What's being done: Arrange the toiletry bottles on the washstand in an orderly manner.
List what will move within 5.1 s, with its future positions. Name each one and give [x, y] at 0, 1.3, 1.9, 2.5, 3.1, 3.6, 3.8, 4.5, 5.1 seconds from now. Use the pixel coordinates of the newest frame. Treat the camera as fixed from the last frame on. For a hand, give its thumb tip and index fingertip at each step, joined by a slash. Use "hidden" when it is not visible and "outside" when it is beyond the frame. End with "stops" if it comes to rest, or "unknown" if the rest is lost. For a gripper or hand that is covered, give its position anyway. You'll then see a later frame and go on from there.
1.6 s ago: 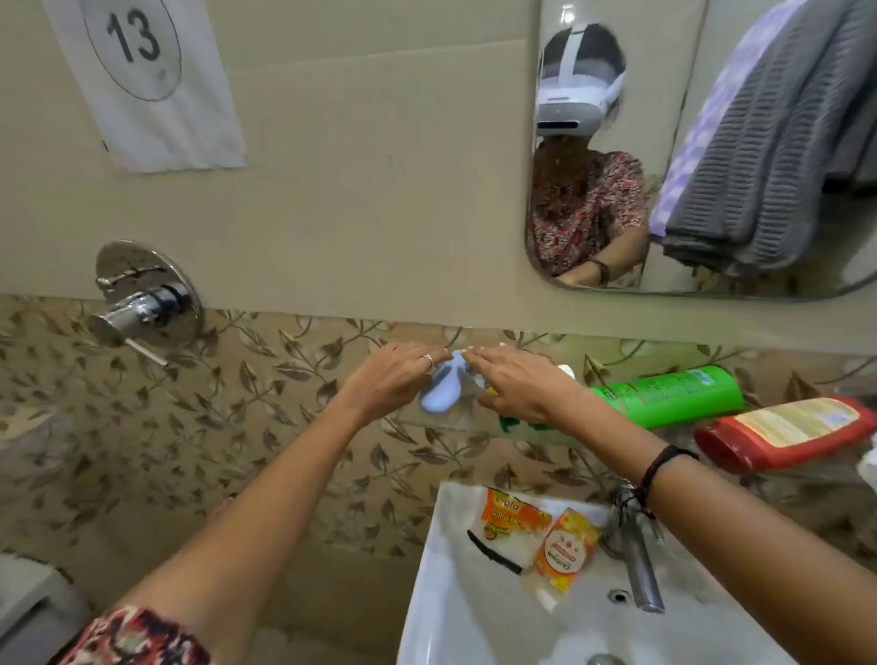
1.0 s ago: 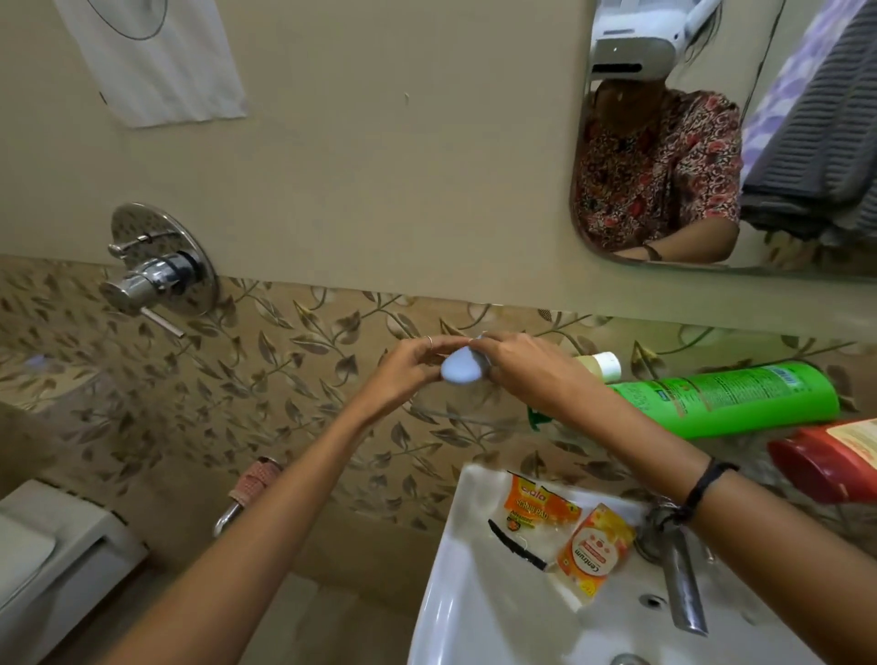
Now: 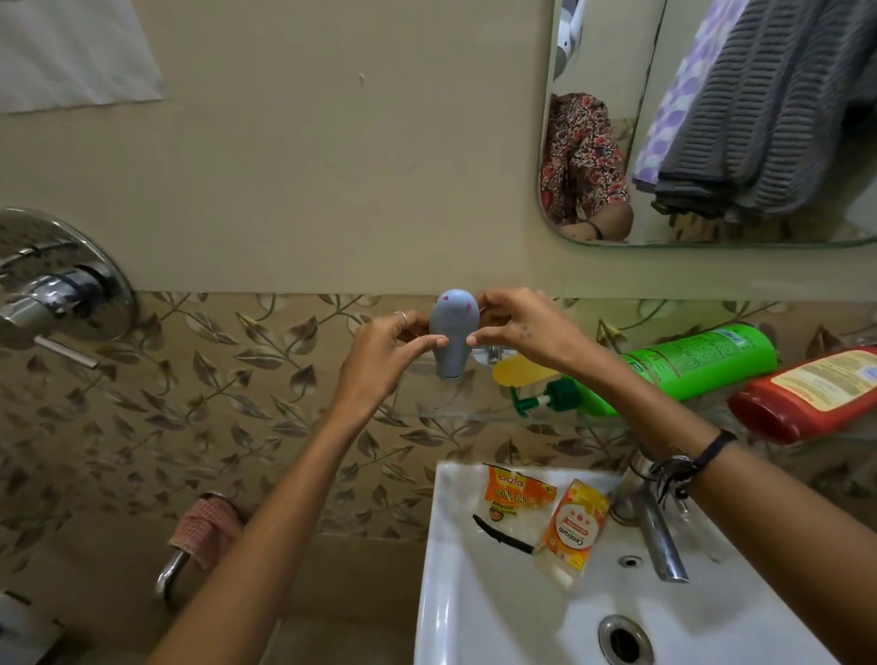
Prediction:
small yellow squeeze bottle: [521, 370] [552, 350] [550, 293] [529, 336] stops
green Vatika pump bottle: [662, 373] [662, 373] [662, 373] [662, 373] [662, 373] [691, 370] [699, 370] [740, 291] [676, 284]
left hand: [445, 339]/[440, 325] [551, 369]/[529, 344] [530, 306]/[524, 284] [507, 336]/[503, 311] [577, 362]/[575, 359] [618, 364]/[587, 367] [636, 364]/[604, 369] [698, 271]/[725, 220] [658, 394]/[633, 347]
right hand: [463, 340]/[465, 325] [560, 360]/[547, 320] [534, 331]/[541, 275] [532, 346]/[529, 314] [582, 386]/[582, 333] [626, 427]/[621, 356] [649, 421]/[633, 351] [736, 288]/[722, 237] [651, 363]/[658, 324]

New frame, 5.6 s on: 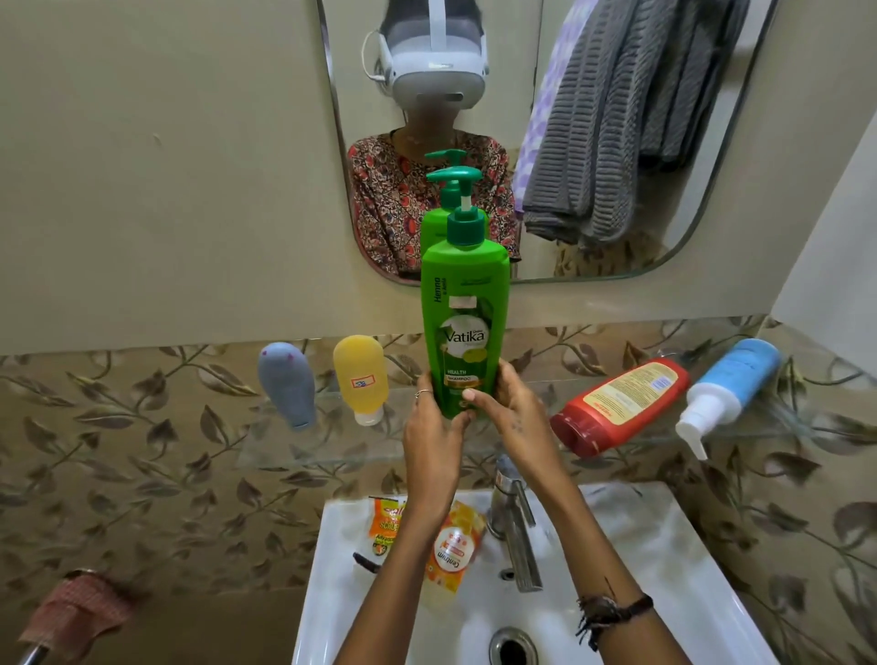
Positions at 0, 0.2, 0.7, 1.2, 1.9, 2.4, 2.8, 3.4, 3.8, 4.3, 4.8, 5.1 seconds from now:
red shampoo bottle: [621, 404] [621, 404] [621, 404] [627, 402] [582, 336] [557, 320] [560, 326] stops
light blue bottle with white pump: [729, 385] [729, 385] [729, 385] [729, 385] [729, 385] [729, 385] [729, 385] [725, 387] [708, 378] [673, 351] [647, 337] [652, 340]
left hand: [473, 405]/[438, 363] [474, 410]/[441, 365] [509, 428]/[500, 396] [560, 438]/[562, 404] [572, 391]/[547, 339] [544, 389]/[525, 351] [555, 400]/[521, 361] [652, 409]/[673, 390] [680, 403]/[690, 371] [667, 368]/[653, 326] [647, 395]/[620, 349] [653, 406]/[614, 363]
right hand: [464, 391]/[472, 357] [462, 390]/[473, 356] [519, 420]/[512, 379] [590, 452]/[581, 388] [602, 314]/[606, 295] [541, 378]/[557, 353] [556, 395]/[582, 342] [759, 428]/[716, 363] [705, 408]/[706, 354] [664, 376]/[670, 324] [633, 393]/[643, 353] [638, 395]/[673, 351]

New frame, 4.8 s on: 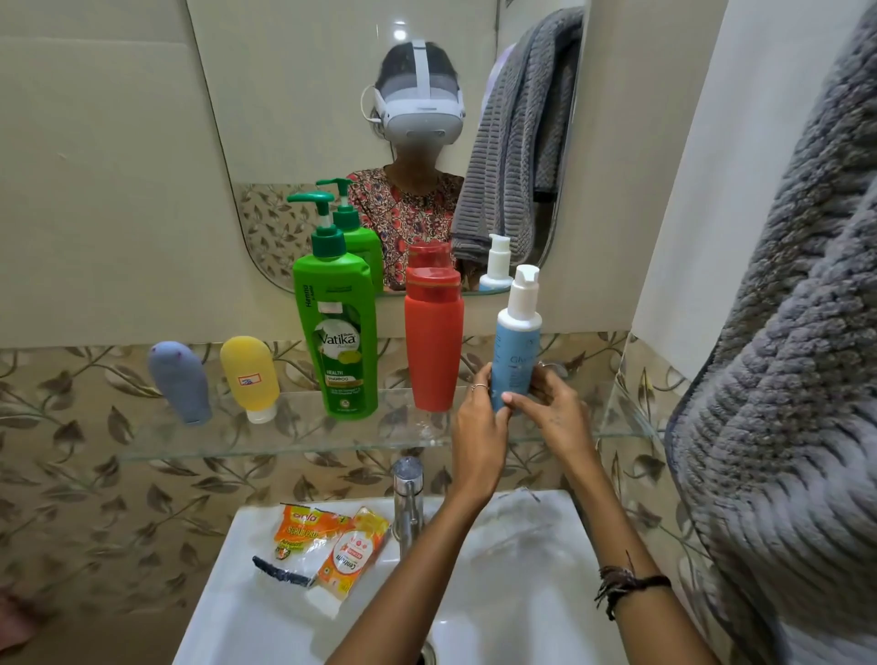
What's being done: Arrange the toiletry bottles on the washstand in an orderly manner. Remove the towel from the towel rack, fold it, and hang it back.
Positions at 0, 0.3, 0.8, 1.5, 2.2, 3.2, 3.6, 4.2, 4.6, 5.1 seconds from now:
gray ribbed towel: [792, 370] [792, 370] [792, 370] [792, 370] outside outside outside outside outside outside
left hand: [510, 398]/[491, 357] [510, 407]/[483, 369] [487, 452]/[496, 424] unknown
right hand: [500, 396]/[514, 362] [503, 398]/[539, 360] [491, 429]/[506, 384] unknown

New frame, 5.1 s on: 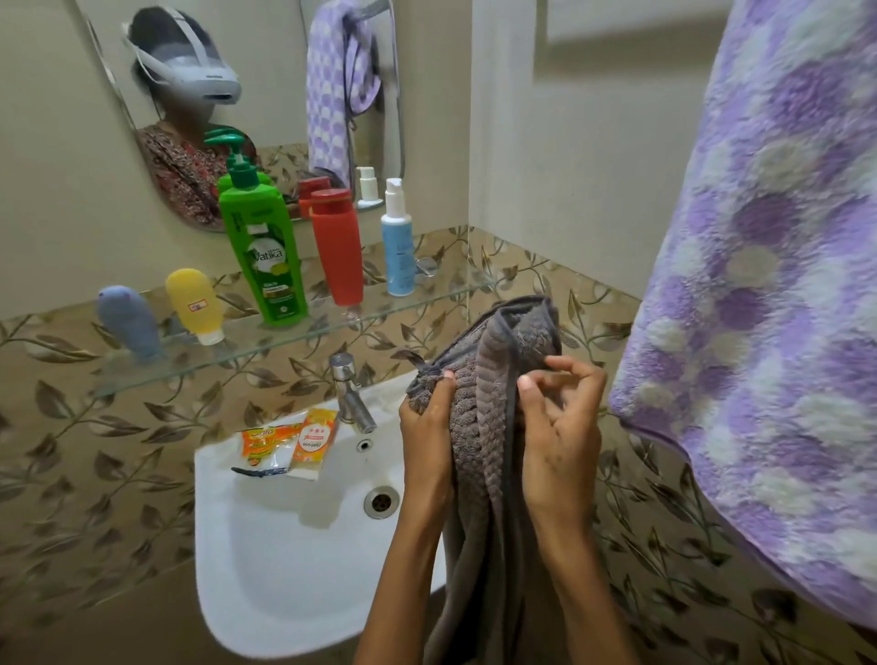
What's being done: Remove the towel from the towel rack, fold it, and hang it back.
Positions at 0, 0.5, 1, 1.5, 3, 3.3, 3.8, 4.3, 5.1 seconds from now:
gray ribbed towel: [491, 473] [485, 468] [480, 461] [468, 474] [473, 570] [464, 573] [429, 635] [446, 591] [475, 315]
left hand: [456, 368]/[461, 365] [458, 357]/[480, 361] [433, 345]/[428, 356] [441, 333]/[485, 346] [469, 502]/[469, 455] [347, 515]/[345, 507] [310, 538]/[314, 524] [269, 507]/[286, 481] [336, 177]/outside
right hand: [521, 372]/[539, 357] [452, 373]/[478, 349] [516, 353]/[519, 373] [443, 365]/[465, 356] [535, 404]/[521, 381] [534, 427]/[528, 397] [511, 484]/[502, 450] [603, 439]/[597, 407] [661, 207]/[645, 51]

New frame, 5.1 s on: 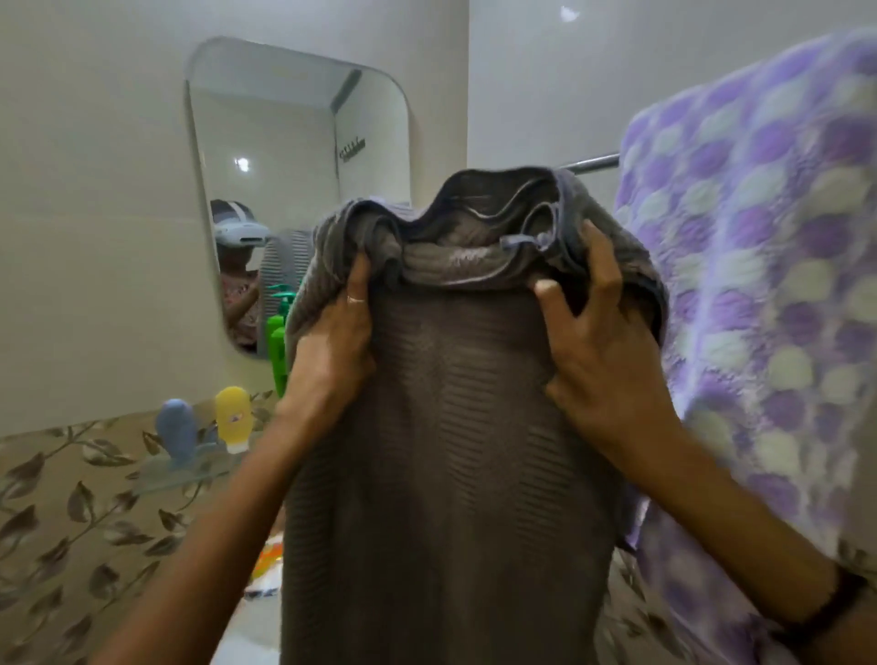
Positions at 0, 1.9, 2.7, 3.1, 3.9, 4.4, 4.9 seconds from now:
gray ribbed towel: [459, 425] [544, 273] [505, 284] [487, 296] [513, 267] [511, 270] [522, 287]
left hand: [371, 331]/[358, 232] [544, 170]/[547, 185] [475, 181]/[485, 197] [472, 182]/[476, 191] [501, 157]/[503, 164] [522, 169]/[524, 177] [544, 162]/[551, 173]
right hand: [571, 360]/[547, 282] [586, 152]/[603, 154] [622, 121]/[619, 93] [591, 191]/[612, 140] [618, 108]/[648, 89] [534, 169]/[580, 166] [557, 161]/[588, 186]

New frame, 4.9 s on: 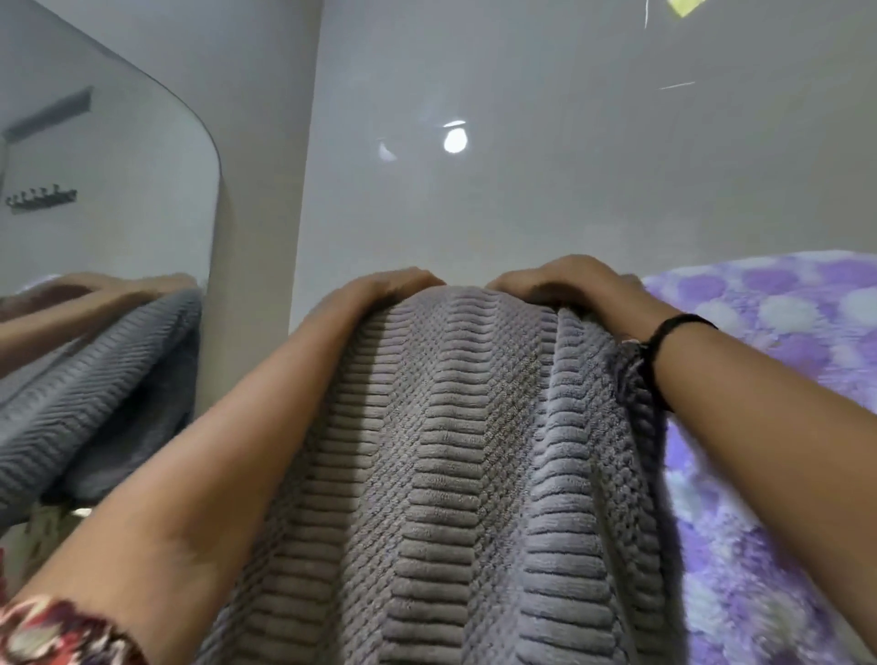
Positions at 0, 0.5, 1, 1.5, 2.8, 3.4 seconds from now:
gray ribbed towel: [459, 480] [478, 487] [449, 467] [466, 479] [681, 555] [681, 555]
purple and white dotted towel: [774, 459] [774, 459] [774, 459] [774, 459] outside outside
left hand: [440, 291]/[438, 304] [418, 312]/[416, 292] [430, 293]/[443, 316] [416, 278]/[408, 299] [835, 293]/[822, 269] [713, 271]/[669, 280]
right hand: [478, 296]/[503, 331] [493, 309]/[531, 290] [482, 277]/[498, 288] [484, 305]/[515, 290] outside [816, 337]/outside

